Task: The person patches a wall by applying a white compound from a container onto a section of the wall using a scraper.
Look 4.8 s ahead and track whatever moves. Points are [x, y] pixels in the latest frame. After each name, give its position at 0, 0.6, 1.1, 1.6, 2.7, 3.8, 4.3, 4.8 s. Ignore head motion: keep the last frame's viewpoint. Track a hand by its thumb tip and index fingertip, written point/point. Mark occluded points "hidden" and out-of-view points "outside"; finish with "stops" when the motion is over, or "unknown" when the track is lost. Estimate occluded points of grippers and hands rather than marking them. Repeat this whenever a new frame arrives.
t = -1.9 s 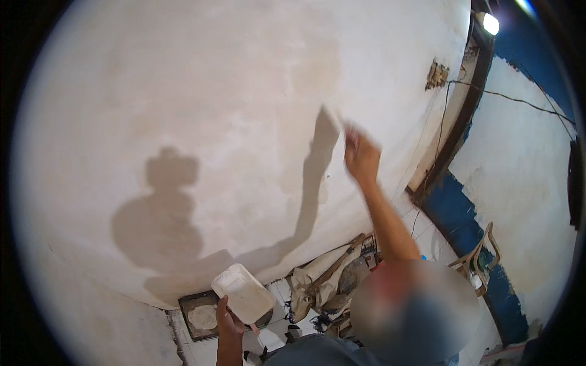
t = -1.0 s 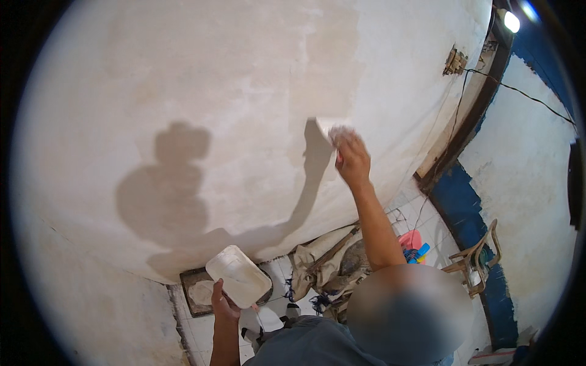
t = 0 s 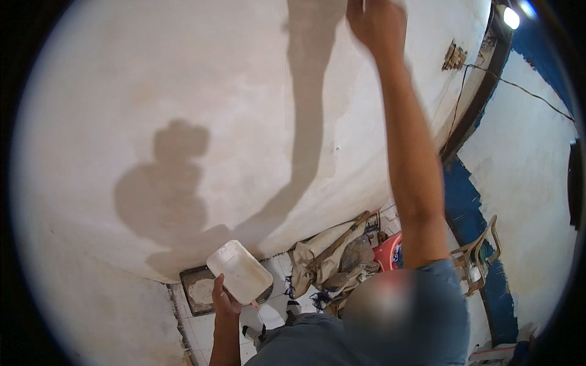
white rectangular plastic container: [240, 272] [239, 273] [247, 273] [241, 270] [248, 276] [267, 258] stops
red plastic scraper: [343, 122] [309, 166] [285, 152] [242, 106] [305, 117] [273, 250] [275, 249] [285, 242]
left hand: [223, 275]/[230, 268] [221, 279]/[227, 270] [229, 278]/[236, 270] [222, 276]/[229, 267] [228, 281]/[234, 273] [253, 258]/[261, 253] stops
right hand: [351, 2]/outside [311, 175]/[302, 164] [299, 161]/[290, 148] [262, 110]/[255, 97] [296, 133]/[293, 116] [279, 244]/[284, 234] [279, 242]/[282, 235] [290, 236]/[292, 228]

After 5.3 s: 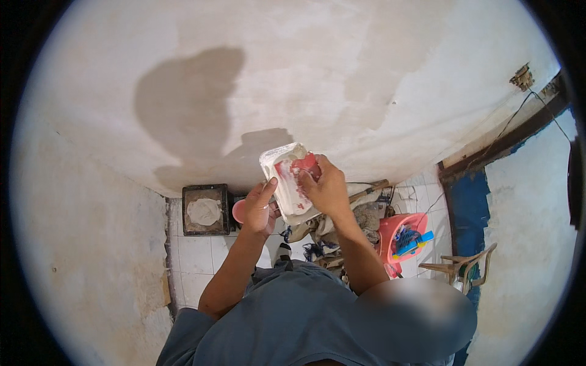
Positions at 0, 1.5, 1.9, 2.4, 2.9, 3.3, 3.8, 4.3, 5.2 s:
white rectangular plastic container: [286, 184] [287, 187] [289, 189] [289, 190] [287, 177] [286, 171] [265, 184] stops
red plastic scraper: [295, 179] [298, 177] [292, 180] [293, 179] [324, 167] [383, 122] outside [484, 46] hidden
left hand: [271, 181]/[278, 178] [270, 182]/[276, 180] [274, 183]/[279, 181] [274, 184]/[278, 182] [265, 174]/[278, 168] [259, 167]/[272, 159] [242, 185]/[255, 177] [241, 186]/[254, 181] [241, 183]/[253, 176]
right hand: [311, 170]/[316, 162] [308, 169]/[311, 161] [301, 171]/[304, 163] [301, 170]/[302, 163] [341, 156]/[339, 151] [395, 126]/[390, 116] [480, 2]/[481, 2] [493, 40]/[497, 48] unknown

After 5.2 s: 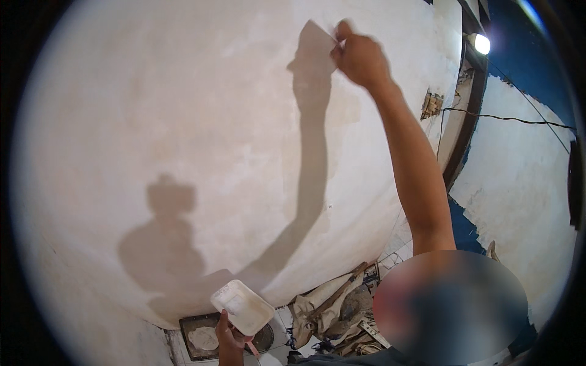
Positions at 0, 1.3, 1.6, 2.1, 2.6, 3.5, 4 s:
red plastic scraper: [333, 38] [338, 116] [385, 72] [356, 80] [400, 107] [318, 115] [373, 88]
right hand: [338, 49]/[340, 41] [356, 124]/[351, 117] [385, 68]/[389, 68] [359, 102]/[353, 89] [397, 106]/[401, 104] [326, 120]/[325, 110] [375, 96]/[375, 90]

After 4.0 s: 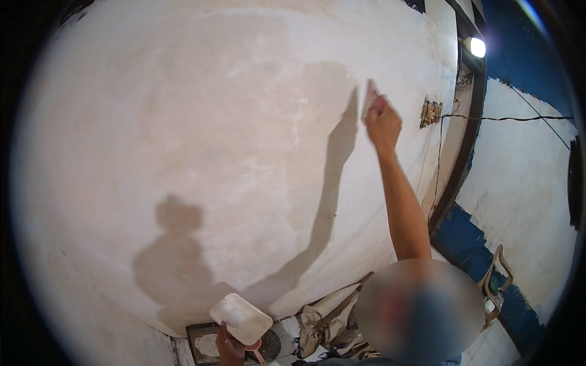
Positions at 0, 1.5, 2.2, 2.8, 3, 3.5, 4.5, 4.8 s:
white rectangular plastic container: [241, 319] [240, 321] [246, 322] [246, 322] [246, 323] [242, 320] [258, 315] [258, 316]
red plastic scraper: [373, 99] [256, 106] [374, 78] [300, 63] [278, 157] [269, 73] [273, 304] [268, 310]
left hand: [222, 324]/[231, 315] [223, 325]/[231, 316] [225, 328]/[233, 321] [228, 326]/[237, 319] [228, 327]/[237, 320] [223, 326]/[231, 318] [241, 318]/[249, 314] [246, 317]/[252, 317]
right hand: [374, 107]/[375, 100] [280, 114]/[276, 105] [367, 79]/[372, 78] [309, 85]/[295, 73] [294, 158]/[282, 148] [281, 85]/[284, 82] [279, 293]/[281, 292] [272, 301]/[276, 297]

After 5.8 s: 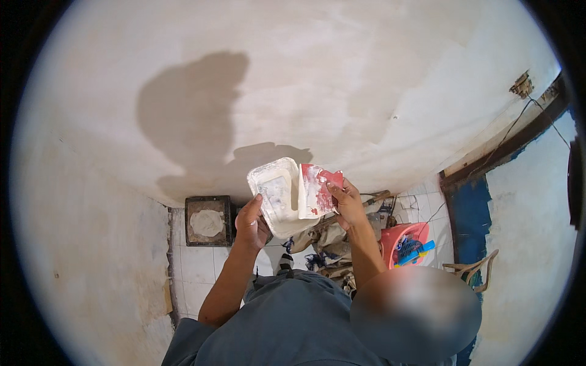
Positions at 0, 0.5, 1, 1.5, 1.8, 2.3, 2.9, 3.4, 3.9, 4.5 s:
white rectangular plastic container: [280, 198] [268, 205] [253, 218] [248, 220] [247, 224] [245, 222] [247, 224] [250, 226] [246, 224] [243, 225]
red plastic scraper: [319, 190] [338, 158] [348, 109] [323, 148] [362, 82] [340, 115] [336, 147] [365, 104] [335, 95] [361, 89]
left hand: [259, 197]/[273, 192] [240, 207]/[253, 201] [228, 221]/[239, 212] [223, 224]/[233, 214] [222, 229]/[232, 219] [220, 228]/[230, 218] unknown
right hand: [328, 184]/[324, 178] [344, 165]/[344, 159] [356, 113]/[356, 109] [328, 149]/[329, 147] [371, 88]/[370, 81] [351, 108]/[353, 111] [340, 143]/[343, 139] [368, 112]/[371, 97] [343, 88]/[342, 88] [346, 108]/[354, 100]

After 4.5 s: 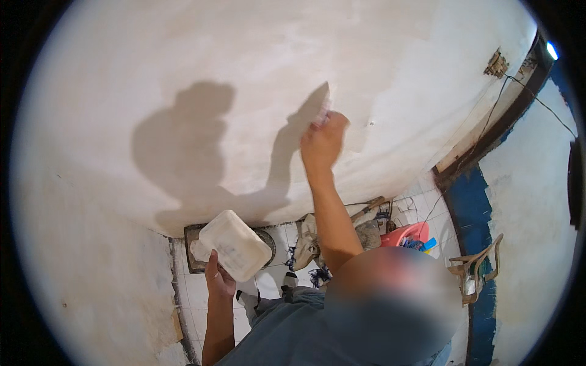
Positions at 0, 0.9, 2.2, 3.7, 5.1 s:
white rectangular plastic container: [234, 245] [218, 242] [201, 229] [213, 224] [217, 230]
red plastic scraper: [323, 109] [259, 140] [318, 146] [259, 90] [329, 68]
left hand: [215, 251]/[222, 241] [197, 247]/[204, 236] [178, 231]/[190, 224] [187, 225]/[199, 217] [196, 234]/[202, 225]
right hand: [312, 129]/[318, 120] [264, 155]/[268, 145] [316, 156]/[313, 153] [267, 104]/[272, 91] [337, 80]/[330, 60]

